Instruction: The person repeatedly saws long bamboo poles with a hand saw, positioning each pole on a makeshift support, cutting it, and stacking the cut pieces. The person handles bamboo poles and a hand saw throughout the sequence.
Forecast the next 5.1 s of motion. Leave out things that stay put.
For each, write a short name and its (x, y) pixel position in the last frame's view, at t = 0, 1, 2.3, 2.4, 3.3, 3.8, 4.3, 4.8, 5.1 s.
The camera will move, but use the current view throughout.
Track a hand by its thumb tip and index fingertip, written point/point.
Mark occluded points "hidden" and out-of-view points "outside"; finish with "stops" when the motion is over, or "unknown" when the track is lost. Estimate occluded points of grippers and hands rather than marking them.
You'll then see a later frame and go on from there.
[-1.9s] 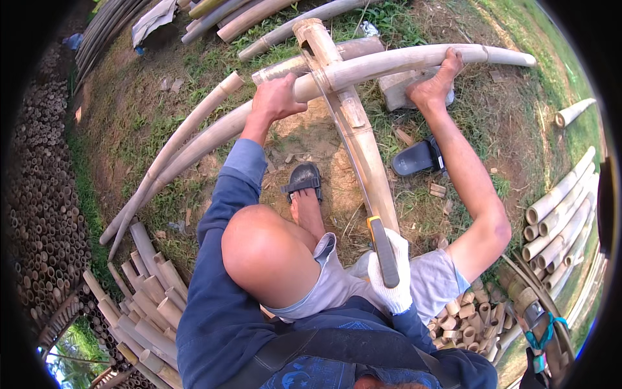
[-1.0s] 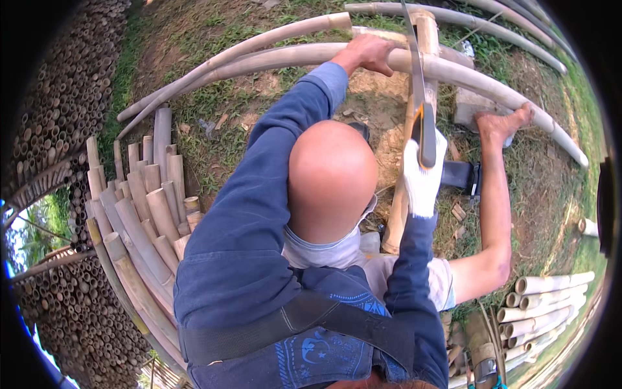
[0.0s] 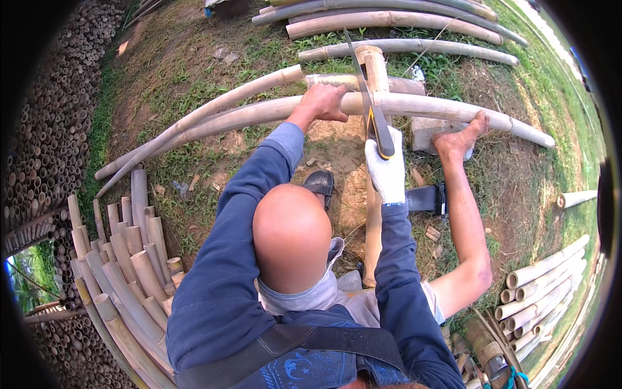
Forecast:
hand saw with yellow and black handle: (369, 102) (364, 188) (369, 101) (356, 112) (362, 170) (366, 208) (367, 209) (365, 176) (363, 123)
thick pale bamboo pole: (267, 111) (259, 117) (268, 110) (259, 114) (256, 116) (261, 116) (257, 117) (256, 116) (264, 114)
left hand: (344, 119)/(339, 97) (332, 121)/(327, 96) (346, 117)/(342, 93) (334, 117)/(331, 94) (329, 117)/(326, 94) (332, 122)/(330, 99) (332, 120)/(327, 99) (331, 118)/(328, 95) (337, 118)/(333, 96)
right hand: (367, 143)/(380, 127) (361, 239)/(376, 218) (365, 135)/(377, 121) (355, 157)/(367, 140) (362, 219)/(374, 199) (363, 269)/(378, 245) (360, 266)/(377, 246) (362, 223)/(377, 203) (364, 161)/(374, 144)

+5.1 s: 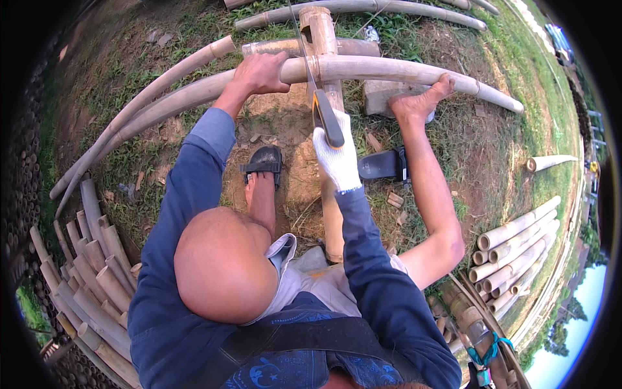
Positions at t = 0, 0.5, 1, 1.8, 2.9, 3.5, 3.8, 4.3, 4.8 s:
hand saw with yellow and black handle: (314, 89) (317, 141) (308, 82) (315, 119) (313, 118) (322, 172) (312, 100) (290, 113) (283, 94)
thick pale bamboo pole: (202, 91) (193, 97) (193, 100) (207, 102) (206, 119) (208, 122) (205, 117) (196, 140) (146, 171)
left hand: (285, 86)/(280, 62) (277, 88)/(274, 63) (282, 97)/(283, 72) (289, 96)/(286, 71) (290, 110)/(291, 83) (290, 113)/(286, 91) (293, 121)/(291, 95) (289, 149)/(289, 114) (256, 145)/(233, 118)
right hand: (316, 131)/(327, 112) (318, 191)/(332, 169) (303, 130)/(319, 109) (316, 171)/(330, 150) (303, 168)/(319, 150) (320, 235)/(336, 213) (302, 149)/(317, 134) (292, 207)/(297, 180) (292, 131)/(292, 126)

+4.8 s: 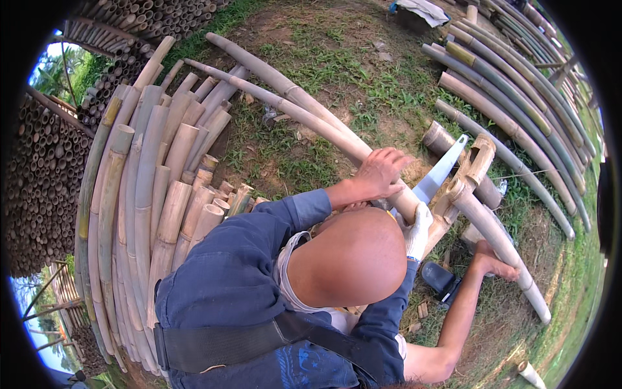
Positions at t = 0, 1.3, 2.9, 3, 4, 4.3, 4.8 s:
hand saw with yellow and black handle: (435, 177) (428, 192) stops
thick pale bamboo pole: (326, 119) (298, 99) hidden hidden hidden hidden hidden
short thick bamboo section: (505, 248) (505, 248) (505, 248) (505, 248) (486, 310) (501, 350) outside
left hand: (402, 188)/(410, 159) (319, 103)/(319, 96) (396, 158)/(402, 143) (411, 173)/(416, 156) (396, 202)/(425, 195) (432, 221)/(472, 209) outside/(462, 385)
right hand: (423, 203)/(422, 201) (507, 280)/(505, 264) (463, 341)/(469, 329) (447, 344)/(452, 334) (467, 274)/(465, 257) (496, 323)/(501, 303) outside

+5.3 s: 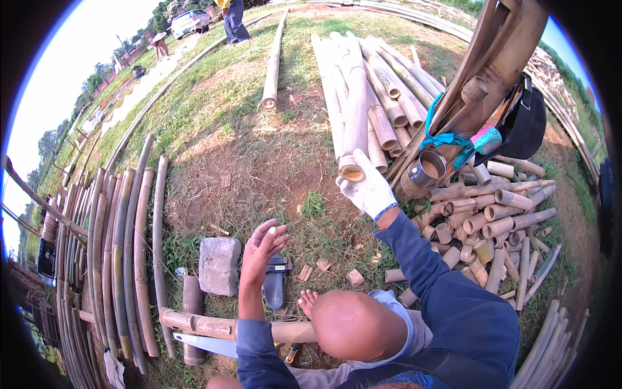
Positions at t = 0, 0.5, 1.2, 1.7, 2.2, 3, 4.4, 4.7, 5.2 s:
hand saw with yellow and black handle: (222, 346) (222, 346) (222, 346) (222, 346) (222, 346) (222, 346) (248, 347) (257, 362) (272, 365)
short thick bamboo section: (357, 102) (365, 71) (365, 71) (365, 71) (365, 71) (365, 71) hidden hidden hidden
long tapering bamboo pole: (274, 63) (274, 63) (274, 63) (274, 63) (274, 59) (227, 126) (198, 248) stops
left hand: (271, 230)/(273, 223) (255, 259)/(252, 255) (264, 275)/(260, 271) (263, 169)/(258, 165) (280, 104)/(262, 107) (228, 224)/(234, 226) (247, 351)/(248, 352) (249, 370)/(253, 367) (282, 370)/(281, 364)
right hand: (358, 151)/(347, 153) (338, 133)/(335, 130) (303, 157)/(310, 145) (321, 161)/(325, 155) (320, 168)/(324, 159) (328, 157)/(331, 150) (278, 349)/(272, 344) (269, 353)/(262, 343) (252, 353)/(254, 347)

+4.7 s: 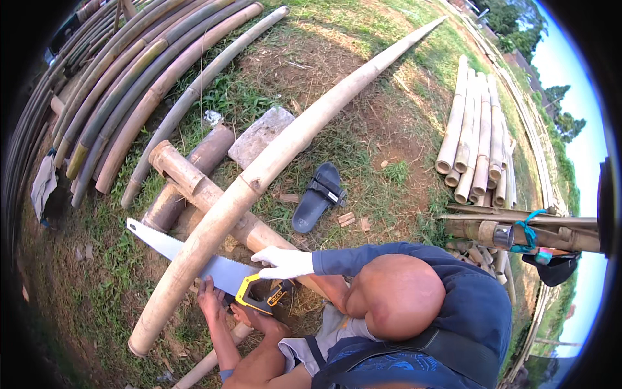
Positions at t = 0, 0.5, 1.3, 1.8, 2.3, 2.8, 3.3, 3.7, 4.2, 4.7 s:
hand saw with yellow and black handle: (222, 272) (252, 291) (400, 189) (399, 198) (402, 192) (398, 192) (400, 192) (402, 194) (403, 200) (415, 185)
long tapering bamboo pole: (306, 126) (306, 126) (333, 104) (308, 110) (285, 113) (272, 127) (282, 127) (245, 161) (227, 187) (164, 329)
left hand: (208, 276)/(209, 273) (260, 303)/(256, 293) (219, 246)/(203, 209) (147, 324)/(129, 301) (185, 268)/(157, 227) (203, 251)/(185, 218) (149, 325)/(125, 305) (209, 264)/(184, 225) (213, 246)/(195, 218) (179, 343)/(163, 362)
right hand: (261, 277)/(254, 258) (253, 270)/(247, 259) (401, 193)/(401, 189) (398, 202)/(405, 201) (368, 241)/(372, 233) (314, 267)/(315, 256) (389, 254)/(394, 245) (383, 243)/(388, 232) (333, 245)/(337, 228) (287, 240)/(280, 217)

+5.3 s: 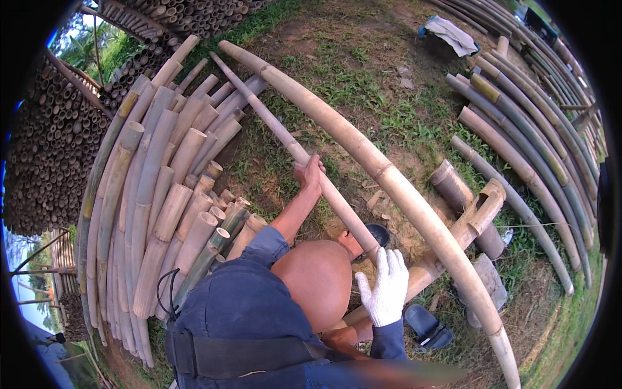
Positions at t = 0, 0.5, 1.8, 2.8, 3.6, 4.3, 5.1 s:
hand saw with yellow and black handle: outside outside outside outside (438, 271) (405, 293) (449, 256)
thin bamboo pole: (294, 148) (330, 139) (379, 149) (375, 145) (364, 147) (372, 157) (368, 130)
left hand: (318, 154)/(312, 157) (351, 145)/(350, 147) (408, 228)/(438, 207) (412, 222)/(444, 202) (408, 226)/(438, 208) (407, 228)/(436, 212) (427, 235)/(451, 207)
right hand: (363, 275)/(385, 249) (417, 259)/(432, 238) (420, 336)/(435, 334) outside (392, 293)/(409, 291) (362, 309)/(393, 308) (407, 279)/(432, 280)

